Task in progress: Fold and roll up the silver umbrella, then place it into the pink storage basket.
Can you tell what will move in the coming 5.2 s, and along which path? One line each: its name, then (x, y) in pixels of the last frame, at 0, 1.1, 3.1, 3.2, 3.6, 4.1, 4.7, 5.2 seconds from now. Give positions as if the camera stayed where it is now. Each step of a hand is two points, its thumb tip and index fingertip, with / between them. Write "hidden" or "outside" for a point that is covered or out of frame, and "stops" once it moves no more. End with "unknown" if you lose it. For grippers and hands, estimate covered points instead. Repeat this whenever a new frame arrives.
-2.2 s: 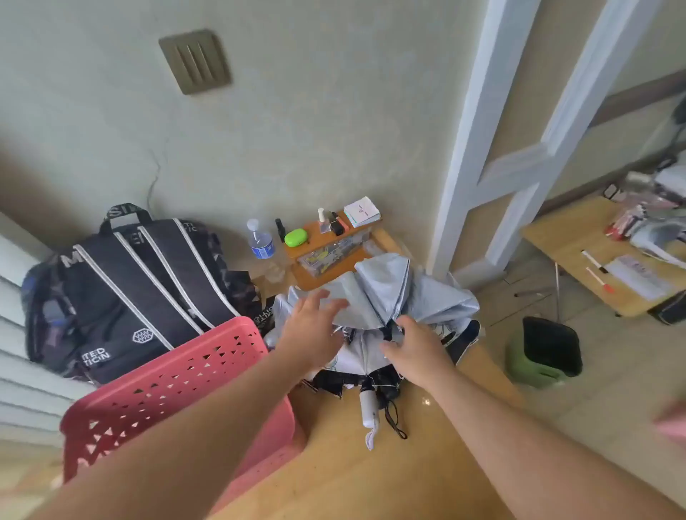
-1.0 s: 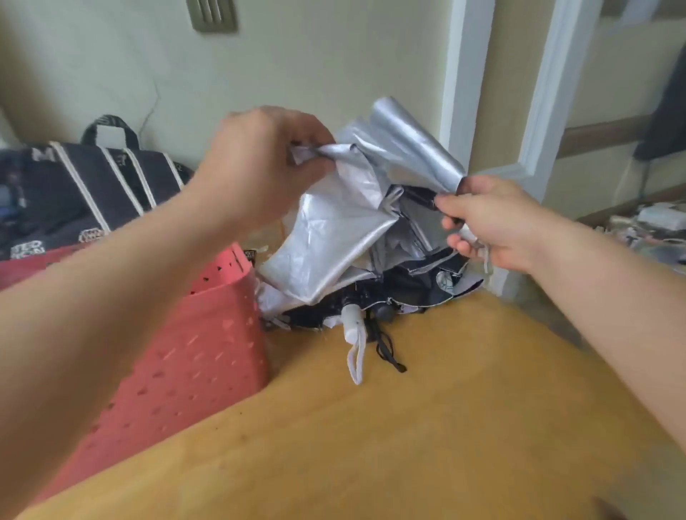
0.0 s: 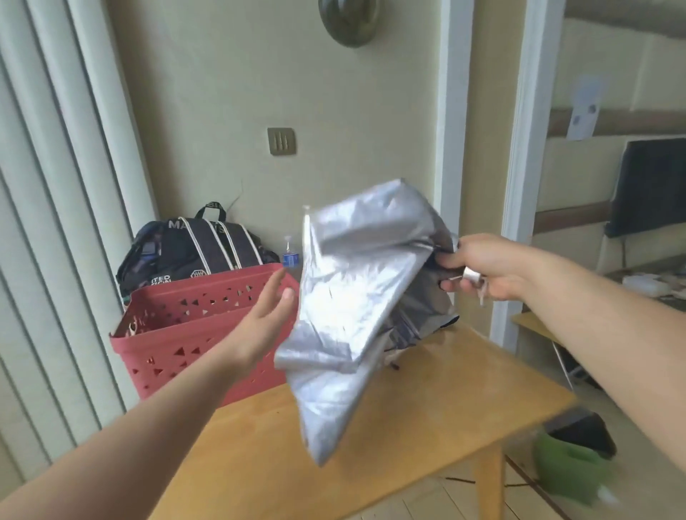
silver folding umbrella: (359, 289) (394, 243) hidden (367, 332) (342, 357) (365, 350) (362, 357) (380, 368)
left hand: (297, 291)/(293, 274) (284, 247)/(300, 258) unknown
right hand: (434, 264)/(435, 262) (461, 241)/(458, 226) unknown

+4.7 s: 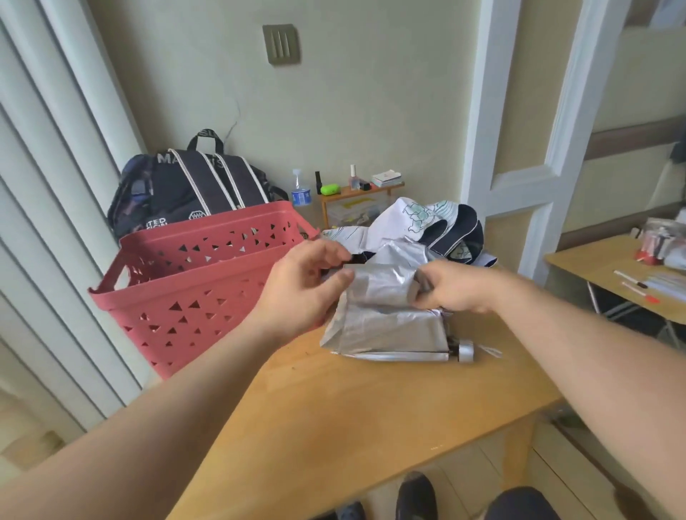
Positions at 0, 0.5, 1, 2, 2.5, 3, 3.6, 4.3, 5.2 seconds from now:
silver folding umbrella: (388, 311) (408, 321) (397, 330) (396, 377) (395, 377) (397, 381) (397, 354) (403, 357) (402, 371)
left hand: (351, 269)/(346, 263) (401, 293)/(385, 249) (394, 282)/(389, 249) (381, 499)/(384, 463) (384, 492)/(380, 477) (394, 445)/(396, 429) (411, 417)/(402, 375) (372, 332)/(371, 316) (384, 330)/(374, 306)
right hand: (410, 309)/(406, 306) (453, 285)/(457, 271) (412, 321)/(437, 283) (416, 484)/(451, 483) (447, 480)/(442, 472) (425, 514)/(424, 498) (430, 383)/(419, 375) (428, 391)/(422, 382) (429, 327)/(445, 318)

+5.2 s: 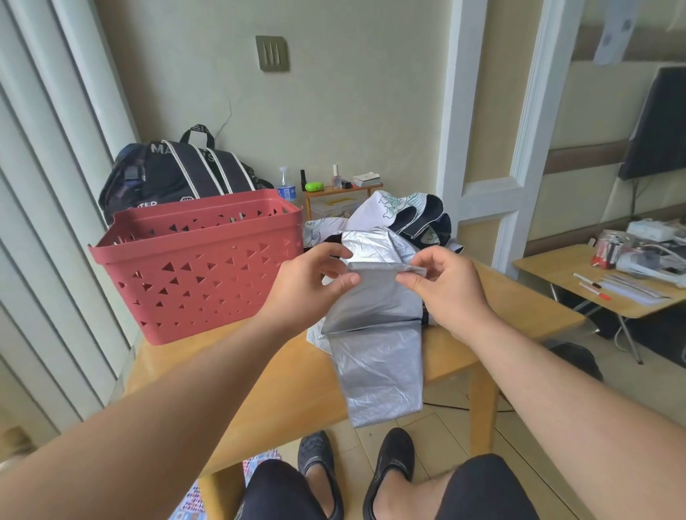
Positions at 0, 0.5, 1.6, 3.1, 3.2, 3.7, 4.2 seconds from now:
left hand: (357, 277)/(349, 258) (372, 343)/(364, 296) (308, 335)/(323, 336) (392, 407)/(377, 333) (392, 405)/(377, 334) (370, 262)/(337, 234) (371, 241)/(365, 213)
right hand: (396, 278)/(409, 269) (399, 325)/(402, 318) (392, 366)/(394, 361) (385, 346)/(392, 315) (381, 359)/(386, 333) (380, 364)/(386, 342) (414, 310)/(412, 304)

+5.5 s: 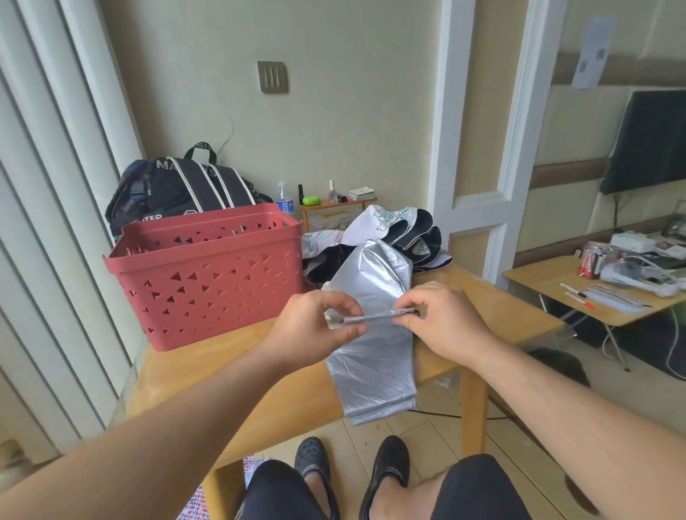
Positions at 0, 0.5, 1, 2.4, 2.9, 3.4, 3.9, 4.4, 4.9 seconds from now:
left hand: (365, 328)/(359, 315) (348, 346)/(352, 345) (340, 327)/(369, 316) (376, 402)/(354, 339) (370, 383)/(355, 337) (367, 368)/(351, 344) (346, 262)/(360, 260) (360, 268)/(348, 248) (345, 301)/(350, 261)
right hand: (394, 319)/(394, 314) (397, 346)/(389, 320) (393, 375)/(388, 373) (375, 363)/(379, 339) (383, 377)/(385, 339) (373, 372)/(376, 343) (376, 371)/(377, 342) (391, 299)/(393, 290) (372, 296)/(358, 279)

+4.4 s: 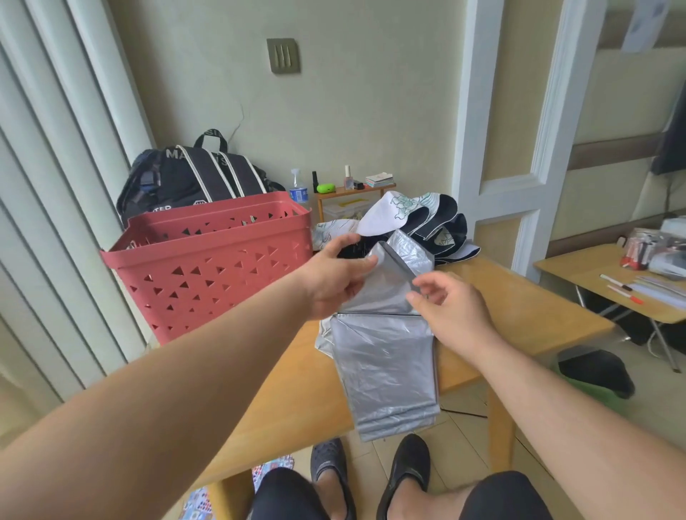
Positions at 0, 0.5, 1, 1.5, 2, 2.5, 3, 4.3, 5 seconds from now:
left hand: (373, 261)/(361, 240) (356, 299)/(362, 254) (354, 280)/(359, 261) (351, 281)/(356, 270) (351, 280)/(356, 261) (359, 288)/(357, 266) (357, 295)/(356, 273) (360, 285)/(356, 282) (356, 289)/(350, 286)
right hand: (408, 297)/(411, 287) (387, 293)/(372, 274) (394, 298)/(401, 279) (391, 280)/(402, 249) (404, 290)/(402, 270) (400, 294)/(404, 274) (410, 296)/(411, 273) (403, 291)/(406, 268) (418, 291)/(422, 267)

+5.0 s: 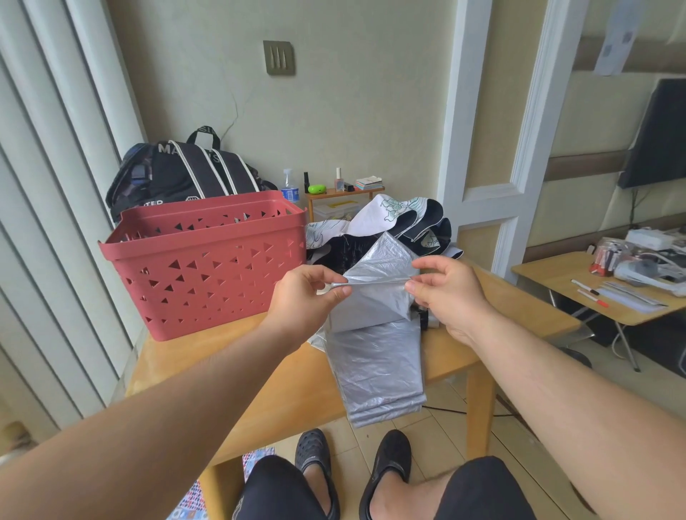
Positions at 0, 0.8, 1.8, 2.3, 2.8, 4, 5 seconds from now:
silver folding umbrella: (372, 322) (373, 322) (377, 316) (370, 312) (372, 319) (372, 306) (373, 308)
left hand: (350, 285)/(345, 282) (359, 307)/(350, 303) (378, 326)/(384, 312) (398, 361)/(383, 325) (390, 338)/(377, 342) (378, 346)/(377, 332) (360, 279)/(359, 262)
right hand: (407, 288)/(411, 265) (398, 322)/(396, 289) (412, 362)/(394, 369) (400, 321)/(391, 320) (400, 350)/(390, 338) (414, 336)/(401, 349) (373, 358)/(371, 329)

